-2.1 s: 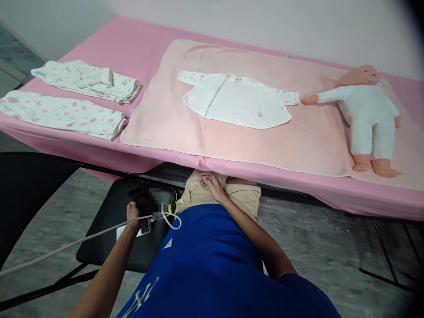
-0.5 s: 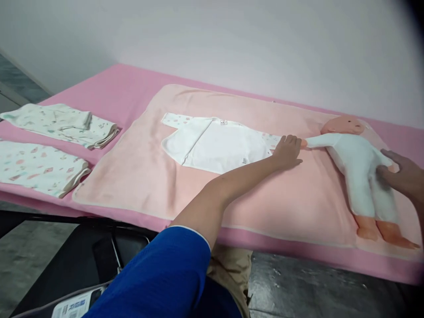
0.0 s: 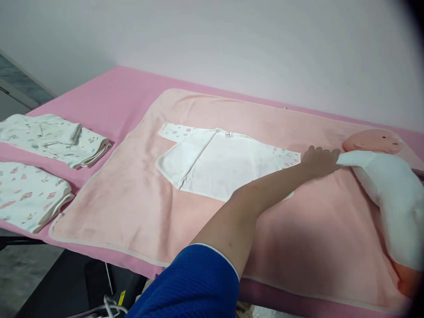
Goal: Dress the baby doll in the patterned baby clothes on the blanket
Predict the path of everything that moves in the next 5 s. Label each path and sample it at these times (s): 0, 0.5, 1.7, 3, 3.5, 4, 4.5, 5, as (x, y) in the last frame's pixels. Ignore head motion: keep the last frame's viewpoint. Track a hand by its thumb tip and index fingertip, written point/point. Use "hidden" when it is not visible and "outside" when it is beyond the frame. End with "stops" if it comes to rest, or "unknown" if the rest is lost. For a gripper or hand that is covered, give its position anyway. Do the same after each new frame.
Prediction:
baby doll: (394, 190) (291, 155) (243, 164) (226, 165) (231, 172) (224, 169) (227, 169) (229, 171)
patterned baby shirt: (222, 163) (222, 163) (222, 163) (192, 164) (193, 147) (257, 174) (266, 173) (261, 168)
left hand: (340, 165)/(335, 160) (246, 133)/(241, 132) (205, 153)/(199, 149) (210, 120)/(203, 123) (275, 159)/(272, 151) (271, 147)/(257, 143) (267, 159)/(259, 150) (248, 129)/(243, 125)

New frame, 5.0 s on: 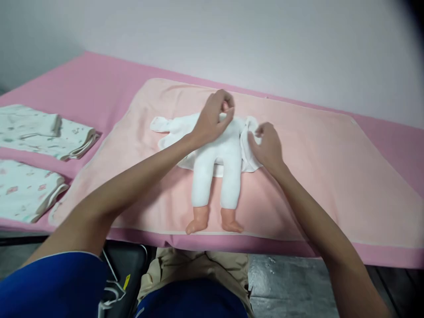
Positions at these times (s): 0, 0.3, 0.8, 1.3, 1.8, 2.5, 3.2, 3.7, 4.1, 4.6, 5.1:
patterned baby shirt: (246, 148) (192, 142) (216, 140) (214, 143) (219, 136) (219, 138) (217, 140) (220, 140) (214, 143) stops
pink-patterned baby pants: (28, 189) (28, 189) (28, 189) (28, 189) (28, 189) (28, 189) (28, 189) (28, 189) (28, 189) outside outside
left hand: (233, 111)/(229, 109) (178, 140)/(165, 139) (200, 165)/(197, 151) (175, 166)/(174, 154) (191, 126)/(188, 116) (154, 117)/(159, 112) (233, 117)/(236, 109) (214, 115)/(214, 108) (38, 139)/(22, 145) unknown
right hand: (251, 134)/(255, 134) (259, 162)/(267, 163) (236, 172)/(236, 165) (255, 180)/(255, 179) (255, 136)/(260, 130) (271, 141)/(268, 133) (225, 159)/(223, 162) (223, 184)/(217, 176) outside (207, 300)/(199, 307) outside

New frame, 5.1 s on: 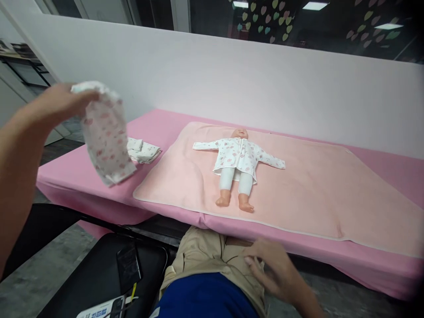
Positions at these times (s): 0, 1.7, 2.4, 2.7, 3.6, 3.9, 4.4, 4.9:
pink-patterned baby pants: (106, 133) (275, 123) (273, 134) (272, 138) (255, 139) (263, 131) (262, 131) (265, 128)
left hand: (105, 95)/(95, 104) (238, 69)/(263, 96) unknown

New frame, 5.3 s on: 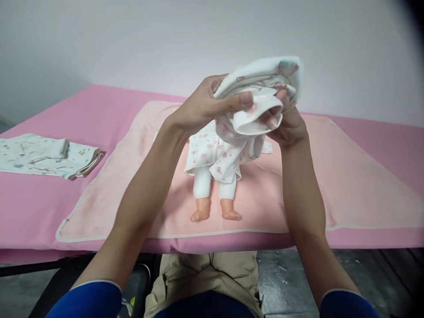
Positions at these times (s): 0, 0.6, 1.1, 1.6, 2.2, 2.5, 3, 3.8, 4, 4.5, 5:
pink-patterned baby pants: (252, 110) (217, 191) (210, 214) (209, 190) (218, 185) (220, 186) (215, 186) (219, 187) (216, 185) (219, 182) (216, 194)
left hand: (257, 93)/(248, 100) (217, 215)/(213, 194) (197, 213)/(195, 208) (191, 188)/(192, 188) (229, 171)/(227, 170) (215, 185)/(219, 180) (223, 171)/(222, 172) (220, 179)/(221, 181) (222, 175)/(225, 176) (223, 173)/(225, 175) (222, 177)/(228, 174)
right hand: (281, 84)/(254, 106) (224, 205)/(220, 188) (209, 213)/(202, 200) (212, 191)/(220, 187) (231, 173)/(225, 170) (235, 166)/(233, 176) (223, 189)/(221, 188) (220, 176)/(219, 182) (224, 194)/(221, 192) (224, 169)/(217, 174) (225, 190)/(215, 179)

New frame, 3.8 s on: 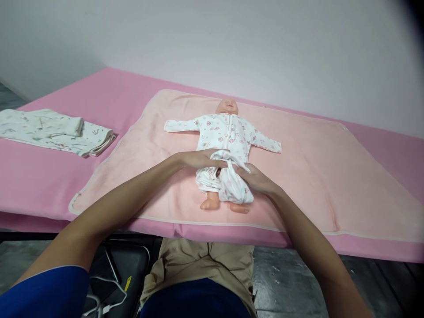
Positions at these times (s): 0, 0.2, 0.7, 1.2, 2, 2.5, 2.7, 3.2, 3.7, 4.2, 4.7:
pink-patterned baby pants: (227, 179) (224, 178) (227, 175) (223, 186) (229, 177) (229, 176) (228, 173) (238, 196) (243, 197) (240, 190) (239, 188)
left hand: (230, 172)/(229, 174) (232, 167)/(233, 170) (233, 166)/(233, 169) (231, 170)/(237, 168) (221, 185)/(226, 179) (227, 178)/(225, 178) (229, 182)/(233, 174) (233, 190)/(235, 187) (234, 195)/(246, 185) (230, 192)/(245, 181) (232, 189)/(242, 179)
right hand: (230, 169)/(226, 176) (232, 186)/(228, 185) (234, 163)/(224, 167) (233, 183)/(223, 172) (242, 171)/(229, 174) (243, 192)/(229, 178) (235, 174)/(227, 164) (239, 208)/(241, 202) (250, 210)/(252, 205) (249, 204)/(253, 205) (245, 202)/(243, 188)

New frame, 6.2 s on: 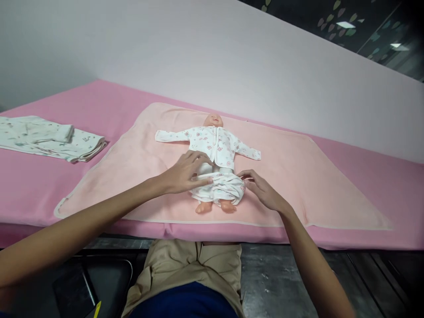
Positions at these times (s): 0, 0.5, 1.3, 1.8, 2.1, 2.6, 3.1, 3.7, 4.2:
baby doll: (214, 155) (214, 155) (214, 155) (214, 155) (214, 155) (214, 155) (214, 155) (212, 146) (210, 141)
patterned baby shirt: (213, 144) (214, 140) (181, 140) stops
pink-patterned baby pants: (220, 187) (217, 187) (218, 190) (217, 192) (217, 193) (217, 187) (212, 179) (213, 179) (209, 175)
left hand: (212, 181)/(212, 167) (206, 152)/(202, 156) (217, 180)/(211, 178) (215, 181)/(209, 177) (213, 186)/(218, 181) (217, 169)/(216, 165) (203, 152)/(194, 154) (201, 141)/(201, 149) (209, 143)/(199, 146)
right hand: (243, 180)/(237, 176) (224, 158)/(229, 160) (222, 175)/(221, 178) (220, 185)/(228, 187) (218, 173)/(229, 190) (224, 168)/(228, 171) (229, 156)/(233, 162) (230, 150)/(227, 158) (219, 142)/(225, 152)

